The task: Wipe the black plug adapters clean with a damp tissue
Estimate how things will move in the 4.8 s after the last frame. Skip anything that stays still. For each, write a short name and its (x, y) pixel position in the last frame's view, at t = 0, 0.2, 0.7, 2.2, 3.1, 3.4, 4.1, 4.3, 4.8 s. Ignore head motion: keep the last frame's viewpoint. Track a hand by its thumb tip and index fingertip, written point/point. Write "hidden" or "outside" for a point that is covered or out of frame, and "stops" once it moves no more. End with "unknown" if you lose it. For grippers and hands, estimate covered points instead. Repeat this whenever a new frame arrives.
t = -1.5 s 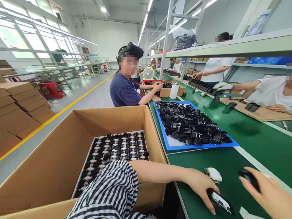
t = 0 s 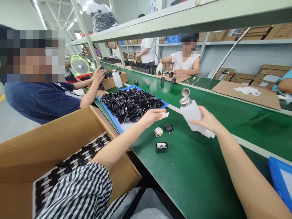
white plastic dispenser bottle with metal lid: (192, 113) (187, 113) (185, 113) (191, 116) stops
white wiping tissue: (164, 115) (169, 118) (167, 118) (161, 120) (168, 126) (166, 134) (168, 141) (167, 135) (158, 139)
black adapter body: (162, 146) (162, 146) (162, 146) (162, 146) (162, 146) (161, 145) (160, 143) (160, 142) (156, 142)
left hand: (164, 115)/(166, 111) (167, 118)/(168, 113) (167, 120)/(167, 115) (165, 116)/(165, 116) (164, 132)/(164, 126) (162, 153)/(163, 142) (160, 149)/(161, 142) (159, 149)/(161, 142) (159, 150)/(158, 143)
right hand: (189, 120)/(192, 107) (190, 121)/(188, 107) (194, 118)/(187, 108) (193, 113)/(201, 104) (170, 123)/(174, 124) (165, 136)/(164, 136) (165, 141)/(166, 145) (166, 133)/(165, 135) (162, 148)/(158, 150)

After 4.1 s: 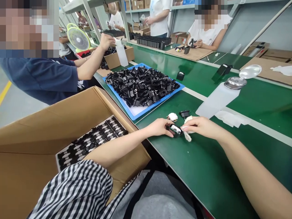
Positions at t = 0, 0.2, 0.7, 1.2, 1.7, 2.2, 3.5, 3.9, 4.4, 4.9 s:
white wiping tissue: (188, 129) (186, 122) (176, 126) (207, 145) stops
black two-pin plug cover: (185, 114) (185, 114) (185, 114) (185, 114) (185, 116) (175, 123) (174, 128) (175, 126) (176, 125) (178, 126)
black adapter body: (181, 76) (181, 76) (181, 76) (181, 76) (181, 76) (181, 76) (199, 109) (187, 116) stops
left hand: (175, 137)/(176, 128) (174, 136)/(175, 128) (174, 137)/(172, 129) (174, 137)/(174, 126) (176, 135)/(175, 123) (177, 128)/(178, 121) (178, 132)/(176, 128) (176, 133)/(177, 124) (174, 132)/(176, 121) (175, 131)/(176, 122)
right hand: (183, 129)/(183, 132) (184, 119)/(182, 121) (178, 135)/(174, 137) (195, 124)/(195, 115) (187, 113)/(184, 109) (193, 111)/(191, 111) (197, 114)/(201, 108) (186, 122)/(185, 113) (180, 130)/(177, 125) (181, 131)/(181, 127)

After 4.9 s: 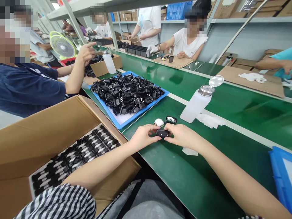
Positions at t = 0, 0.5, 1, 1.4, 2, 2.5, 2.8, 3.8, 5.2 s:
white wiping tissue: (190, 151) (190, 151) (190, 151) (190, 151) (190, 151) (190, 151) (190, 151) (190, 151) (163, 127)
black adapter body: (162, 134) (162, 136) (164, 135) (162, 133) outside outside hidden hidden hidden
black two-pin plug cover: (162, 133) (162, 133) (164, 132) (162, 131) outside outside hidden hidden hidden
black adapter body: (171, 120) (171, 120) (171, 120) (171, 120) (171, 120) (171, 120) (171, 120) (174, 127) (161, 137)
left hand: (160, 138)/(161, 128) (161, 139)/(159, 132) (160, 140)/(158, 132) (161, 138)/(160, 132) outside outside outside (155, 142)/(153, 139) (161, 144)/(161, 136)
right hand: (166, 137)/(166, 133) (166, 137)/(163, 131) (166, 137)/(166, 136) (172, 139)/(168, 133) (188, 117)/(185, 116) (245, 107)/(238, 105) (239, 111)/(231, 108) (171, 129)/(173, 126) (163, 131)/(157, 132)

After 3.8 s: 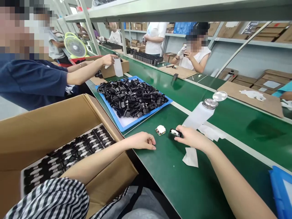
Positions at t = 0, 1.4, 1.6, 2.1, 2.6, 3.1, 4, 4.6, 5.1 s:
white wiping tissue: (191, 157) (166, 133) (174, 142) (160, 135) (160, 140) (163, 141) (183, 146) stops
black adapter body: (176, 134) (162, 143) (161, 143) (156, 142) (156, 142) (157, 142) (163, 144) stops
black two-pin plug cover: hidden hidden hidden hidden hidden hidden (139, 107) (154, 117) (169, 129)
left hand: (156, 148)/(154, 144) (162, 150)/(162, 142) (162, 150)/(163, 142) (162, 150)/(158, 144) (162, 151)/(160, 145) (162, 151)/(162, 144) (141, 116)/(141, 110) (155, 118)/(151, 116) (165, 133)/(165, 126)
right hand: (173, 136)/(175, 134) (165, 138)/(159, 138) (173, 142)/(168, 146) (161, 142)/(155, 142) (164, 146)/(158, 150) (167, 148)/(162, 152) (189, 134)/(188, 128) (174, 128)/(169, 123) (170, 130)/(171, 127)

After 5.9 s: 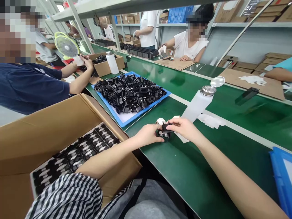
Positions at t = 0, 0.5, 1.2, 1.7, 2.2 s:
black adapter body: (164, 135) (162, 130) (163, 131) (161, 131) outside
black two-pin plug cover: (167, 127) (162, 127) (163, 128) (161, 128) outside
left hand: (163, 140)/(162, 131) (162, 135)/(161, 126) (162, 136)/(159, 130) (161, 135)/(159, 129) outside
right hand: (165, 126)/(166, 126) (163, 131)/(160, 127) (163, 132)/(162, 131) (168, 134)/(165, 126) (211, 113)/(207, 116)

